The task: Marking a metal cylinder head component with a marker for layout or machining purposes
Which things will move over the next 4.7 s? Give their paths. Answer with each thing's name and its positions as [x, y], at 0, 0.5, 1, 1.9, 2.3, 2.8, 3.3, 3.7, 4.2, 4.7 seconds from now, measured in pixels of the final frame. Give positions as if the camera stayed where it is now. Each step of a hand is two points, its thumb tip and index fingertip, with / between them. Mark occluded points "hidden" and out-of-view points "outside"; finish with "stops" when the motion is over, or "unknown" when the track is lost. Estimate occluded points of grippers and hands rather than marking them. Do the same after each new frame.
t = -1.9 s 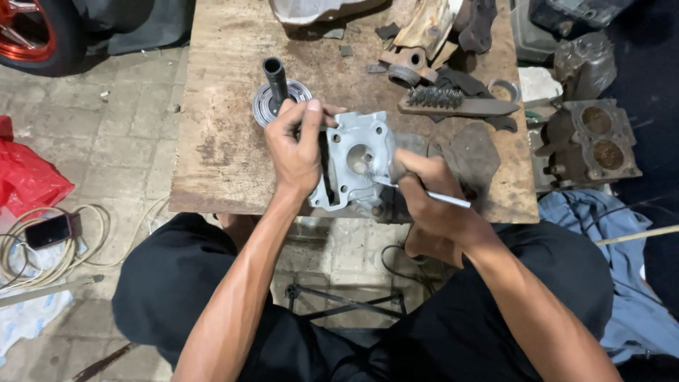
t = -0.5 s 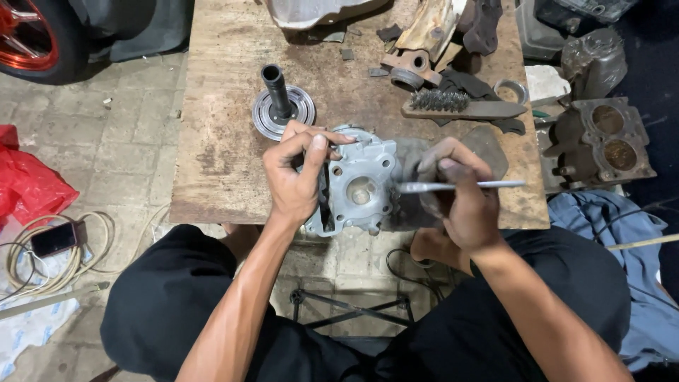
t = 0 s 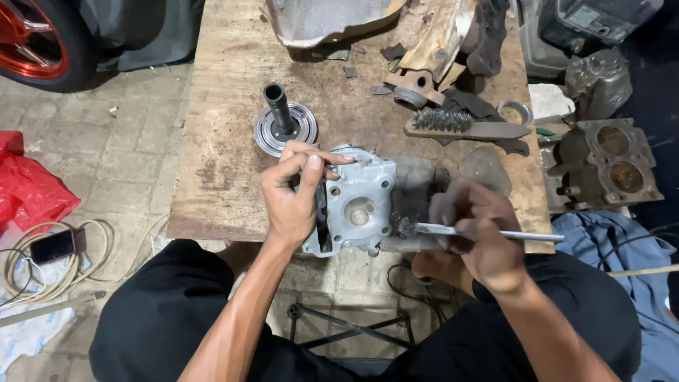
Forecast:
thin silver-handled wire brush: [480, 232] [464, 243] [439, 240] [409, 236] [413, 218] [421, 205] [418, 201] [416, 203] [423, 197] [410, 219]
left hand: [318, 151]/[334, 180] [319, 152]/[335, 182] [320, 153]/[337, 182] [326, 143]/[334, 174] [323, 139]/[333, 168] [333, 146]/[339, 176] [325, 145]/[333, 173] [327, 148]/[332, 175] [329, 154]/[335, 178] [323, 158]/[332, 179]
right hand: [448, 218]/[438, 222] [433, 228]/[424, 233] [426, 218]/[412, 233] [390, 210]/[393, 231] [389, 196]/[399, 209] [394, 186]/[399, 212] [393, 183]/[402, 206] [395, 182]/[408, 206] [399, 182]/[408, 205] [384, 191]/[388, 213]

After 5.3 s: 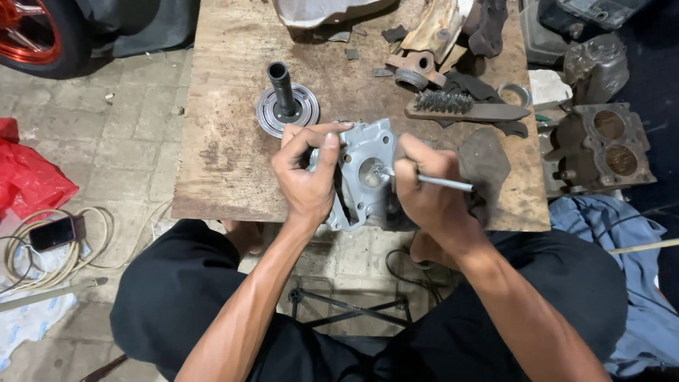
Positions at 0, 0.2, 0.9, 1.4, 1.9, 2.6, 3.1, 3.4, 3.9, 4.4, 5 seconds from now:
thin silver-handled wire brush: [422, 178] [401, 197] [408, 192] [398, 195] [412, 192] [485, 154] [488, 179] [489, 173] [449, 201] [416, 211] [417, 196]
left hand: [333, 129]/[339, 153] [331, 129]/[340, 154] [326, 127]/[335, 154] [326, 129]/[338, 158] [329, 127]/[340, 154] [332, 135]/[340, 164] [318, 126]/[345, 150] [316, 128]/[344, 156] [322, 130]/[348, 158] [326, 122]/[344, 149] [324, 118]/[342, 147]
right hand: [397, 158]/[407, 179] [378, 170]/[386, 192] [380, 171]/[387, 189] [375, 173]/[377, 186] [392, 164]/[394, 176] [465, 130]/[462, 125] [492, 153]/[460, 151] [492, 159]/[473, 149] [435, 193]/[425, 194] [412, 195]/[402, 207] [403, 179]/[387, 187]

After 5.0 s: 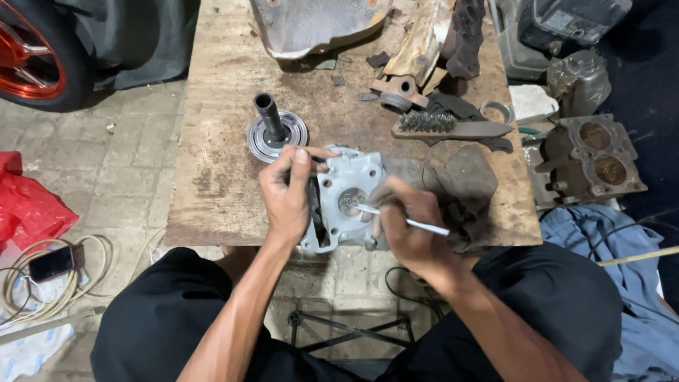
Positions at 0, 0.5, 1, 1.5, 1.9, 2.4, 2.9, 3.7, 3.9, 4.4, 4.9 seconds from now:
thin silver-handled wire brush: [400, 219] [416, 206] [401, 220] [389, 216] [387, 211] [392, 202] [402, 208] [408, 202] [405, 204] [400, 209] [392, 207]
left hand: [305, 148]/[326, 174] [306, 139]/[328, 164] [310, 138]/[330, 163] [293, 134]/[316, 159] [299, 128]/[321, 155] [301, 134]/[322, 157] [315, 132]/[336, 156] [323, 134]/[342, 159] [313, 136]/[334, 161] [314, 137]/[332, 163] [299, 135]/[320, 161]
right hand: [384, 203]/[371, 210] [391, 191]/[385, 186] [377, 211]/[369, 219] [361, 212]/[367, 223] [357, 204]/[352, 213] [371, 199]/[380, 220] [369, 193]/[370, 219] [373, 192]/[387, 216] [371, 193]/[385, 217] [364, 197]/[377, 222] [372, 188]/[393, 217]

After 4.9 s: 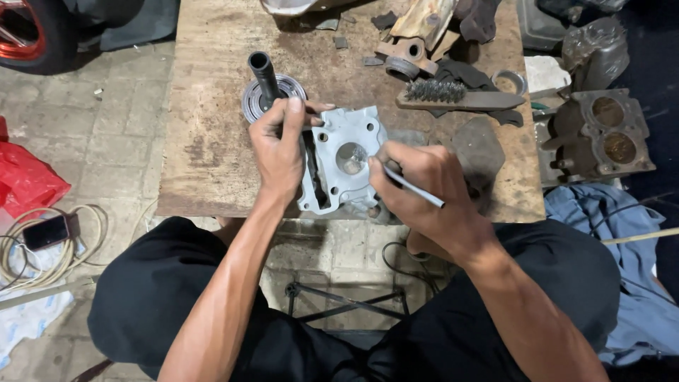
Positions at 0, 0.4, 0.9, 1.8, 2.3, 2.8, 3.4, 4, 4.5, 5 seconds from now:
gray metal cylinder head: [345, 161] [351, 166] [355, 160] [360, 168] [352, 167] [348, 162] [346, 165] [352, 166] [353, 162] [354, 168]
thin silver-handled wire brush: [398, 178] [462, 165] [407, 190] [424, 161] [413, 177] [413, 175] [400, 189] [523, 106] [524, 133] [487, 156]
left hand: [299, 99]/[321, 128] [304, 108]/[326, 136] [315, 104]/[326, 134] [331, 104]/[341, 137] [320, 99]/[338, 131] [309, 92]/[331, 126] [309, 93]/[331, 124] [317, 100]/[340, 124] [315, 91]/[335, 120] [314, 98]/[335, 128]
right hand: [377, 158]/[398, 189] [418, 139]/[419, 164] [379, 165]/[400, 187] [388, 155]/[408, 177] [371, 166]/[397, 183] [369, 166]/[391, 176] [361, 171]/[384, 188] [542, 102]/[528, 101] [531, 139]/[538, 155] [512, 154]/[502, 170]

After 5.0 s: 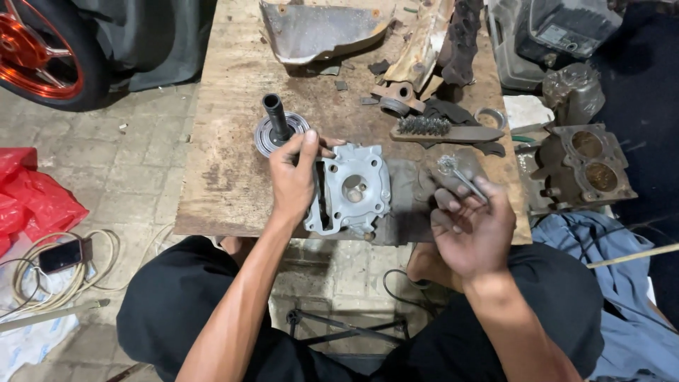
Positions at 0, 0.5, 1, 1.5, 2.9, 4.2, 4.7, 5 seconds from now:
thin silver-handled wire brush: [464, 179] [437, 207] [408, 217] [400, 189] [413, 168] [406, 183] [413, 173] [412, 191]
right hand: [484, 177]/[477, 191] [432, 190]/[424, 204] [406, 198]/[395, 212] [396, 175]/[388, 184] [402, 162]/[403, 179] [395, 170]/[394, 184] [404, 150]/[388, 163] [387, 178]/[393, 188]

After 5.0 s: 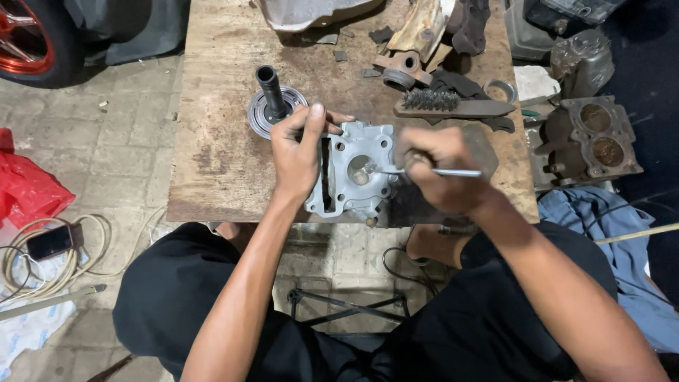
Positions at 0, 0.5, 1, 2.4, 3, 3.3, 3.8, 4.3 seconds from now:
thin silver-handled wire brush: [422, 172] [405, 194] [401, 173] [412, 156] [401, 188] [404, 169] [404, 169] [410, 165]
left hand: [322, 104]/[340, 133] [315, 104]/[334, 133] [311, 109]/[332, 137] [310, 111]/[331, 140] [312, 111]/[331, 139] [304, 106]/[324, 135] [309, 107]/[330, 136] [298, 111]/[322, 132]
right hand: [396, 157]/[402, 169] [399, 183]/[391, 190] [385, 162]/[386, 181] [396, 158]/[394, 169] [380, 173]/[364, 172] [381, 156]/[365, 172] [378, 158]/[364, 172] [392, 151]/[384, 173]

